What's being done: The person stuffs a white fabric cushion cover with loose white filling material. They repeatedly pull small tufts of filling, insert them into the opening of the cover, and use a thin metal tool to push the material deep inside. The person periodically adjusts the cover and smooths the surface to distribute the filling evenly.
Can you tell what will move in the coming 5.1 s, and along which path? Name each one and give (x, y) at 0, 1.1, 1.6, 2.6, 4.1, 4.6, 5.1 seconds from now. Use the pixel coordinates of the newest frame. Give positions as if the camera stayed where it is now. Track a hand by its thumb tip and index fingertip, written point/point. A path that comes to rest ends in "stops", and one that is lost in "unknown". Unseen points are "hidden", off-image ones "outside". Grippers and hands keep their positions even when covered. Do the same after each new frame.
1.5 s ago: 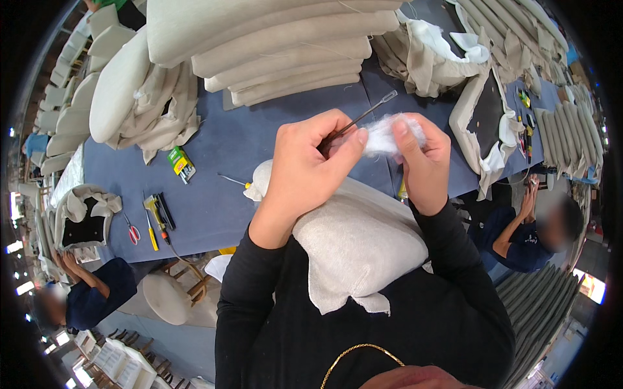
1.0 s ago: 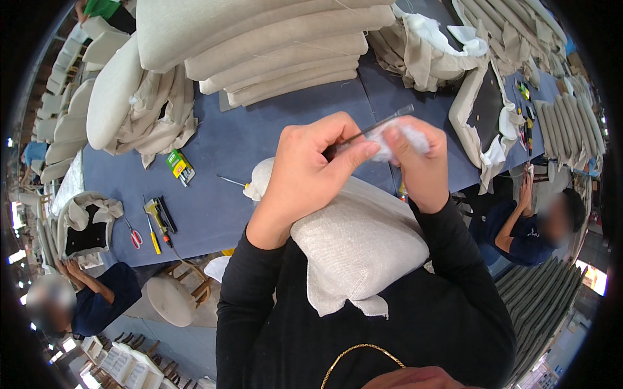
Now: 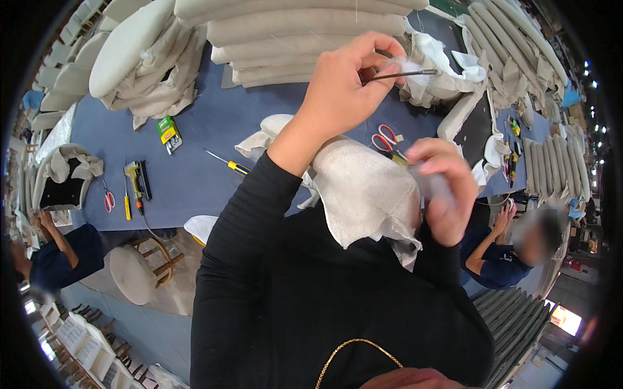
beige fabric-covered cushion: (355, 190) (337, 126) (352, 132) (362, 128) (333, 167) (340, 171) (332, 179)
thin metal stuffing tool: (400, 75) (395, 137) (383, 138) (376, 135) (329, 216) (327, 227) hidden
wad of white filling: (431, 183) hidden hidden hidden hidden (421, 217) (414, 219)
left hand: (398, 73)/(397, 59) (381, 144)/(379, 128) (369, 152)/(367, 147) (365, 144)/(359, 145) (321, 217)/(316, 212) (322, 230)/(318, 222) (323, 241)/(322, 231)
right hand: (423, 203)/(428, 166) (402, 118)/(409, 113) (406, 109)/(416, 107) (412, 121)/(413, 112) (380, 243)/(394, 194) (392, 252)/(411, 199) (393, 266)/(422, 195)

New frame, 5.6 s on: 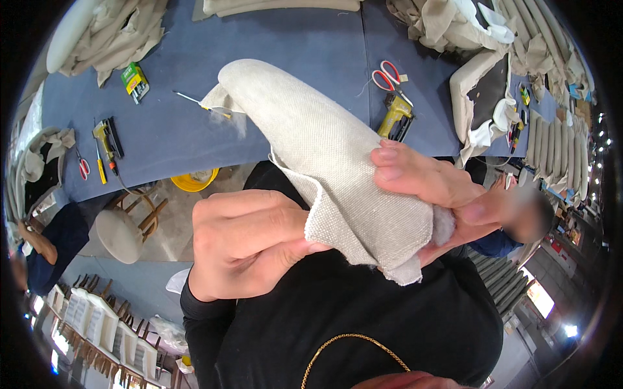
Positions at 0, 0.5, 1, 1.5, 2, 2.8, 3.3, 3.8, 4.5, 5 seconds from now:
beige fabric-covered cushion: (326, 156) (332, 150) (330, 152) (363, 160) (407, 177) (395, 155) (354, 180) (354, 180) (354, 180) (341, 150)
thin metal stuffing tool: hidden hidden (308, 217) (304, 98) (466, 149) (436, 122) (371, 33) (408, 48) outside outside
wad of white filling: (442, 225) (446, 215) (451, 208) (469, 157) (463, 170) (473, 152) (430, 56) (416, 70) hidden hidden
small tuft of white filling: hidden hidden hidden hidden hidden hidden hidden hidden (402, 8) outside
left hand: (325, 240)/(322, 229) (309, 220)/(303, 210) (292, 228)/(283, 215) (318, 146)/(292, 108) (406, 240)/(448, 134) (398, 204)/(410, 112) (393, 72)/(376, 31) (390, 59)/(377, 58) (376, 19)/outside outside
right hand: (406, 269)/(464, 204) (405, 260)/(452, 204) (415, 257)/(472, 183) (411, 201)/(446, 108) (408, 174)/(441, 135) (427, 178)/(441, 115) (453, 42)/outside (412, 53)/(395, 53) (415, 206)/(412, 135) (388, 218)/(395, 157)

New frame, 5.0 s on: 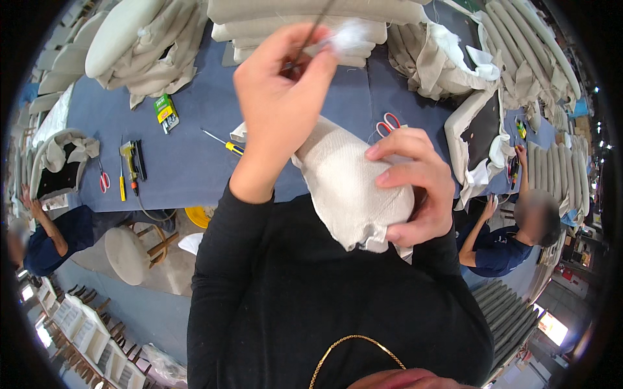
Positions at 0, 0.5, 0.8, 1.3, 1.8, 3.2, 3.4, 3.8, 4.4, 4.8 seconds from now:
beige fabric-covered cushion: (346, 180) (357, 115) (365, 130) (347, 107) (357, 114) (359, 117) (355, 133) (347, 155) (336, 169) (332, 174)
thin metal stuffing tool: (312, 29) (337, 120) (388, 111) (373, 108) (375, 125) (352, 137) hidden hidden hidden hidden
small tuft of white filling: (348, 38) (346, 147) (371, 114) (378, 125) hidden hidden hidden hidden hidden hidden
left hand: (331, 54)/(324, 34) (335, 156)/(337, 129) (361, 124)/(361, 99) (356, 128)/(354, 124) (350, 142)/(355, 135) (341, 143)/(338, 138) (332, 167)/(332, 157) (323, 200)/(322, 191) (303, 226)/(305, 217) (307, 232)/(304, 223)
right hand: (381, 227)/(381, 175) (404, 120)/(409, 105) (394, 96)/(403, 85) (397, 107)/(410, 89) (401, 120)/(411, 97) (400, 143)/(413, 82) (390, 189)/(408, 114) (371, 228)/(390, 157) (363, 246)/(388, 186) (366, 257)/(388, 194)

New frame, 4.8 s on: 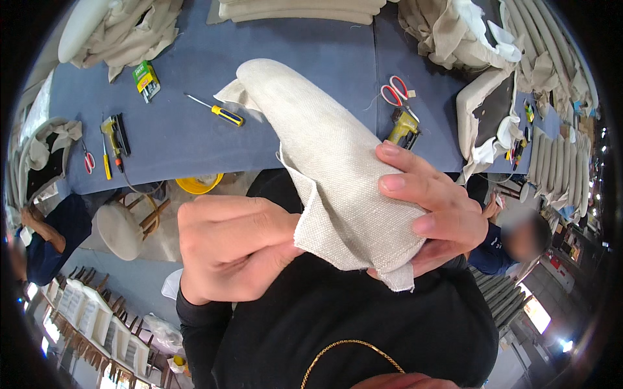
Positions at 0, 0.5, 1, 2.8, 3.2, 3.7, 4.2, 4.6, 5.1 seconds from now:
beige fabric-covered cushion: (336, 160) (336, 157) (321, 158) (326, 153) (322, 158) (351, 177) (425, 188) (462, 221) (462, 221)
thin metal stuffing tool: hidden hidden hidden (315, 234) (278, 170) (238, 99) (281, 121) hidden hidden
wad of white filling: hidden hidden hidden hidden hidden hidden (477, 165) (483, 120) (469, 79)
left hand: (304, 241)/(301, 232) (310, 247)/(300, 236) (297, 251)/(300, 242) (299, 242)/(293, 236) (306, 249)/(297, 249) (230, 123)/(224, 127) (296, 149)/(281, 123) (492, 119)/(485, 81) (456, 85)/(444, 67)
right hand: (373, 271)/(415, 214) (383, 273)/(414, 215) (367, 278)/(394, 217) (378, 267)/(424, 183) (376, 270)/(413, 195) (387, 259)/(407, 187) (424, 191)/(454, 131) (492, 128)/(472, 93) (502, 89)/(470, 33)

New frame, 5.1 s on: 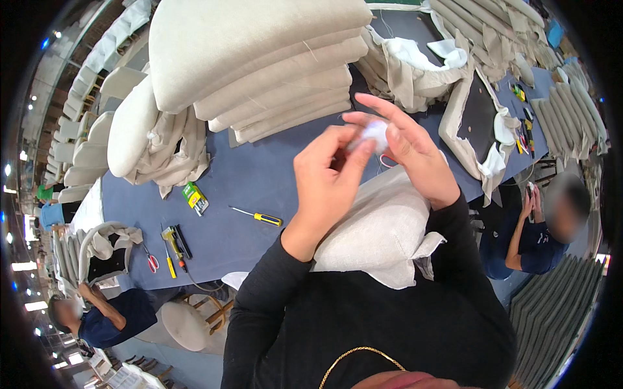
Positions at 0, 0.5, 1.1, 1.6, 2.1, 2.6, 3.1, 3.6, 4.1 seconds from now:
beige fabric-covered cushion: (375, 229) (375, 229) (375, 229) (375, 229) (375, 229) (310, 193) (334, 188) (348, 185) (345, 199)
thin metal stuffing tool: hidden hidden (399, 131) (356, 107) (341, 70) (388, 173) (396, 204) (350, 243) (386, 213)
wad of white filling: (375, 136) (372, 174) (356, 144) (341, 119) (284, 81) (343, 174) (346, 190) (348, 205) (351, 219)
left hand: (372, 145)/(361, 138) (366, 179)/(361, 182) (361, 159)/(362, 152) (326, 124)/(328, 135) (313, 194)/(286, 151) (283, 156)/(276, 159) (303, 147)/(302, 156) (322, 157)/(316, 163) (315, 180)/(316, 156)
right hand: (385, 130)/(362, 103) (436, 103)/(429, 97) (407, 122)/(397, 128) (330, 122)/(331, 114) (294, 86)/(297, 76) (347, 178)/(341, 176) (361, 221)/(374, 219) (332, 243)/(331, 245) (361, 228)/(360, 227)

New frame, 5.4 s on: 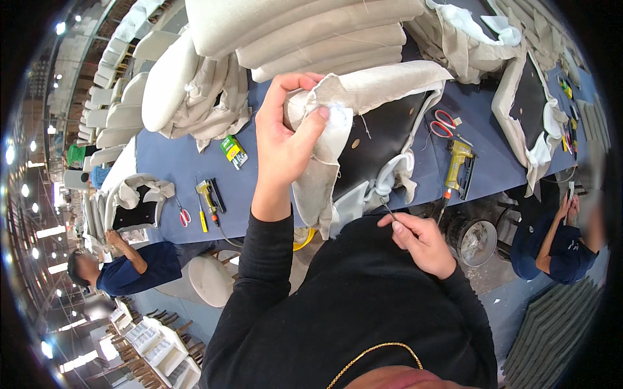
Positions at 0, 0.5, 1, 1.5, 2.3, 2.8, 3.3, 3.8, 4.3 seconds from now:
beige fabric-covered cushion: (365, 136) (376, 136) (384, 137) (386, 146) (381, 143) (401, 185) (407, 205) (406, 213) (402, 212)
thin metal stuffing tool: (389, 210) (375, 161) (370, 158) (378, 171) (374, 176) hidden hidden hidden (435, 277)
wad of white filling: (336, 115) (350, 137) (353, 144) (351, 149) hidden hidden hidden hidden hidden
left hand: (323, 112)/(313, 87) (335, 133)/(325, 106) (347, 139)/(351, 128) (346, 140)/(348, 129) (351, 170)/(358, 158) (384, 242)/(392, 150) (385, 256)/(407, 173) (385, 264)/(409, 187) (378, 264)/(401, 187)
right hand: (396, 224)/(386, 226) (389, 183)/(381, 176) (381, 177)/(371, 182) (391, 190)/(398, 202) (385, 187)/(396, 197) (429, 247)/(437, 241) (437, 279)/(439, 266) (441, 283)/(440, 271) (431, 283)/(428, 274)

